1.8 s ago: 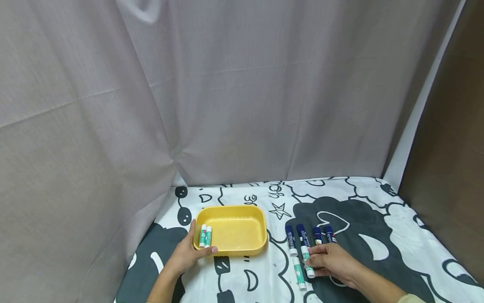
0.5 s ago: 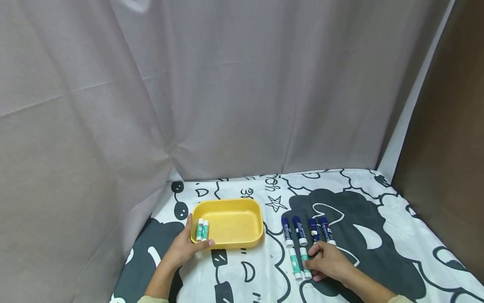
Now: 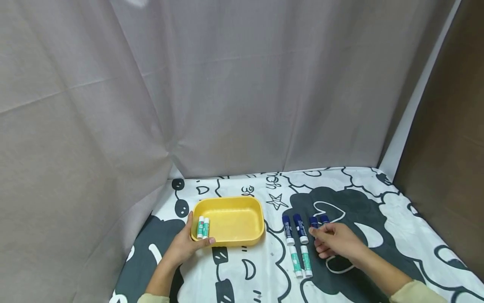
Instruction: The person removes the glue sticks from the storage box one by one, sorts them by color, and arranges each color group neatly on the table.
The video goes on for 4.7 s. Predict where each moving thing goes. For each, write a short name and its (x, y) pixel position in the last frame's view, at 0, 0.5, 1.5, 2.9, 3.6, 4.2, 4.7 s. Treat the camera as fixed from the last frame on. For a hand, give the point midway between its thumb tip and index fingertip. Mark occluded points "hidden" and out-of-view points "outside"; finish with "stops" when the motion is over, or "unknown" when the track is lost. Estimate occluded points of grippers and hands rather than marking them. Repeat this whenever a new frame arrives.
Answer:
right hand: (318, 233) (314, 205) (272, 199) (230, 215) (217, 219) (210, 224) (209, 227)

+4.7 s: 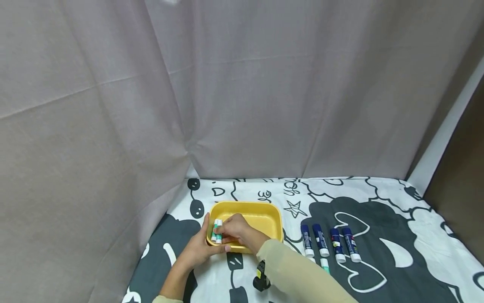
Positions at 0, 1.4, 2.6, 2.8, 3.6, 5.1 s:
green and white glue stick: (219, 231) (249, 227) (301, 244) (309, 249) (340, 276) (345, 284)
right hand: (225, 230) (253, 222) (303, 237) (310, 242) (341, 269) (352, 269)

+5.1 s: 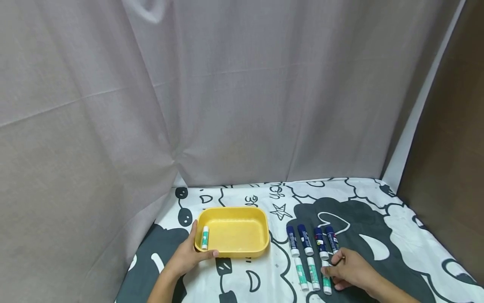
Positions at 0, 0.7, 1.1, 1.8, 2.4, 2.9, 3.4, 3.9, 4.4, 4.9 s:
right hand: (334, 265) (297, 222) (275, 214) (253, 214) (235, 221) (223, 226) (215, 227) (208, 236) (209, 236) (213, 234)

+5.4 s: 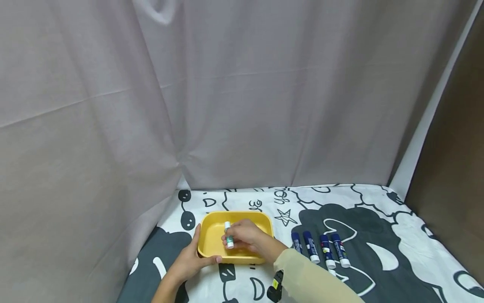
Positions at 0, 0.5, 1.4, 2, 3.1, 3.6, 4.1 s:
green and white glue stick: (228, 235) (243, 233) (269, 235) (293, 243) (340, 275) (352, 285) hidden
right hand: (232, 233) (247, 230) (272, 231) (295, 239) (340, 273) (353, 282) unknown

